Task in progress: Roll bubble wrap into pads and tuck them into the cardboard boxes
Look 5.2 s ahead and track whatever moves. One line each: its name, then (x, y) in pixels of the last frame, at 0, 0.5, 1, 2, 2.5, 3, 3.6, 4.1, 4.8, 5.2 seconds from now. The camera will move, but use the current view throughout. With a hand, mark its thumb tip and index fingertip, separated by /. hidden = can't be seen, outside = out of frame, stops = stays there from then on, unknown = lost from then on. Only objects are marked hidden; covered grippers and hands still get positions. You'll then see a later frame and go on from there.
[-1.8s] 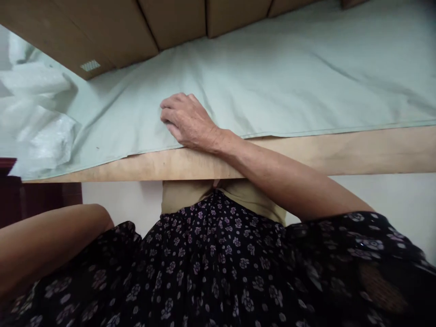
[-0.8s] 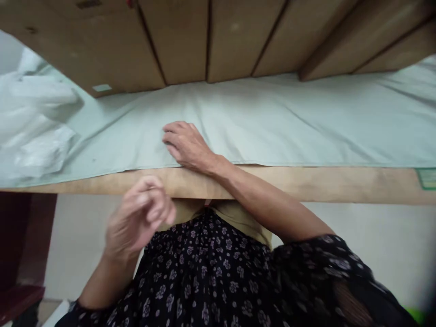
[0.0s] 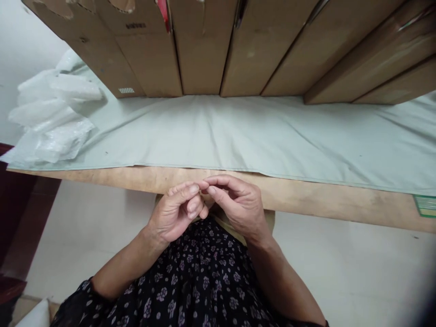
cardboard box holding a white carton: (403, 82) (403, 82) (403, 82) outside (335, 89) (314, 108) (301, 69) (298, 62) stops
bubble wrap strip: (65, 139) (65, 139) (65, 139) (65, 139) (65, 139) (65, 139) (65, 139) (65, 139) (60, 95) (196, 177)
left hand: (202, 185)/(207, 187) (213, 198)/(217, 196) (220, 203)/(213, 211) (213, 198)/(218, 206) (210, 200)/(213, 207) (218, 151)/(212, 108) (231, 130)/(219, 89) (145, 152)/(150, 142) (60, 90)/(63, 92) (184, 163)/(188, 164)
right hand: (206, 186)/(200, 183) (221, 195)/(211, 195) (249, 197)/(243, 193) outside outside (399, 132)/(369, 138) (368, 99)/(331, 94) unknown

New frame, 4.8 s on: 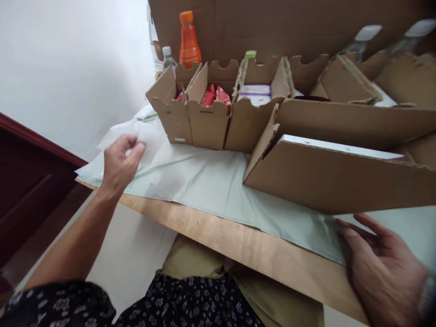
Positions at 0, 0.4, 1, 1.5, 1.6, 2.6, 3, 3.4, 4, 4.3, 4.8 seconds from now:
bubble wrap strip: (140, 143) (230, 235) (270, 255) (353, 309) (349, 304) (265, 234) (270, 238) (264, 264) (213, 219) (212, 218) (218, 213)
left hand: (145, 143)/(145, 143) (225, 222)/(226, 221) (234, 239)/(225, 193) (235, 264)/(227, 264) (227, 260)/(220, 258) (229, 237)/(235, 217) (215, 211)/(214, 199) (210, 227)/(209, 223) (187, 236)/(181, 218) (186, 249)/(183, 225) (175, 258)/(180, 236)
right hand: (342, 226)/(350, 213) (274, 258)/(276, 224) (309, 270)/(311, 265) outside outside (301, 260)/(294, 239) (365, 268)/(370, 260) (364, 281)/(364, 277) (224, 157)/(212, 150) (246, 255)/(232, 234) (224, 268)/(214, 259)

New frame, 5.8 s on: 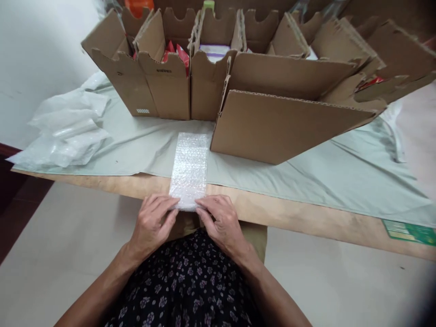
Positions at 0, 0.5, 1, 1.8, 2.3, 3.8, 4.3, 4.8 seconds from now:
bubble wrap strip: (189, 174) (189, 169) (189, 171) (189, 179) (186, 207) (371, 21) (242, 80) (236, 104)
left hand: (176, 208)/(181, 201) (179, 198)/(179, 187) (177, 188)/(177, 177) (169, 198)/(167, 188) (184, 202)/(190, 192) (231, 116)/(234, 119) (229, 114)/(234, 118) (228, 114)/(234, 115)
right hand: (199, 206)/(195, 202) (198, 200)/(192, 195) (198, 198)/(193, 189) (196, 190)/(194, 180) (213, 197)/(208, 183) (407, 28)/(394, 3) (248, 69)/(236, 78) (244, 104)/(231, 118)

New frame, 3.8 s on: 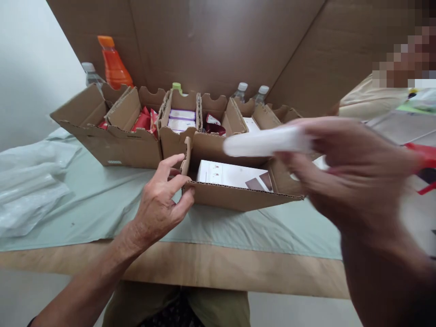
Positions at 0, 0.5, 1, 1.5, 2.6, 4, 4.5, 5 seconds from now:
cardboard box holding a white carton: (242, 177) (242, 177) (242, 177) (242, 177) (204, 200) (243, 216) (270, 228) (269, 226)
bubble wrap strip: (266, 143) (197, 153) (196, 167) hidden (151, 212) (199, 227) (253, 271) (254, 265)
left hand: (189, 185)/(192, 186) (188, 180)/(193, 182) (188, 179)/(194, 179) (186, 183)/(192, 168) (163, 235)/(157, 212) (209, 266)/(195, 226) (213, 290)/(213, 256) (220, 269)/(213, 233)
right hand: (285, 152)/(273, 137) (200, 145)/(192, 151) (202, 168)/(193, 177) (203, 158)/(194, 165) (233, 237)/(232, 215) (287, 246)/(281, 221) (314, 234)/(304, 216) (266, 294)/(276, 261)

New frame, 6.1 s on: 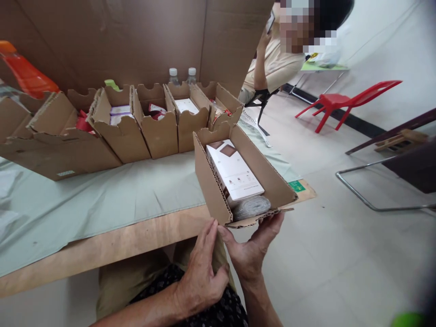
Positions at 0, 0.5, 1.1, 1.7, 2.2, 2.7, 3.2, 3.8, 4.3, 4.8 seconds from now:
cardboard box holding a white carton: (238, 179) (246, 172) (320, 175) (281, 103) (259, 109) (256, 109) (256, 108) (254, 106) (255, 98) (255, 98)
bubble wrap strip: (251, 208) (264, 195) hidden hidden hidden hidden hidden hidden hidden hidden
cardboard box holding a red and clear snack bag: (223, 105) (223, 105) (223, 105) (223, 105) (223, 105) (223, 105) (223, 105) (223, 105) (223, 105) (228, 119)
left hand: (218, 263)/(216, 224) (214, 239)/(219, 210) (200, 204)/(205, 189) (202, 203)/(210, 193) stops
right hand: (217, 223)/(282, 210) (227, 210)/(286, 199) (310, 207)/(396, 192) (270, 122)/(311, 104) (241, 139)/(273, 124) (241, 138)/(271, 121) (239, 137)/(268, 118) (237, 134)/(266, 117) (246, 126)/(257, 105) (248, 142)/(248, 146)

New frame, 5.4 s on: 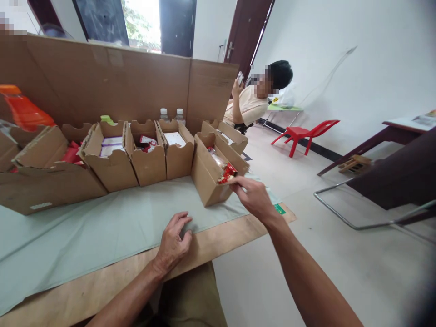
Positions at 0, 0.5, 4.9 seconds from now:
cardboard box holding a red and clear snack bag: (217, 170) (255, 200) (125, 172)
left hand: (186, 230)/(193, 220) (207, 209)/(203, 183) (57, 231)/(54, 255)
right hand: (234, 184)/(227, 184) (267, 237)/(276, 222) unknown

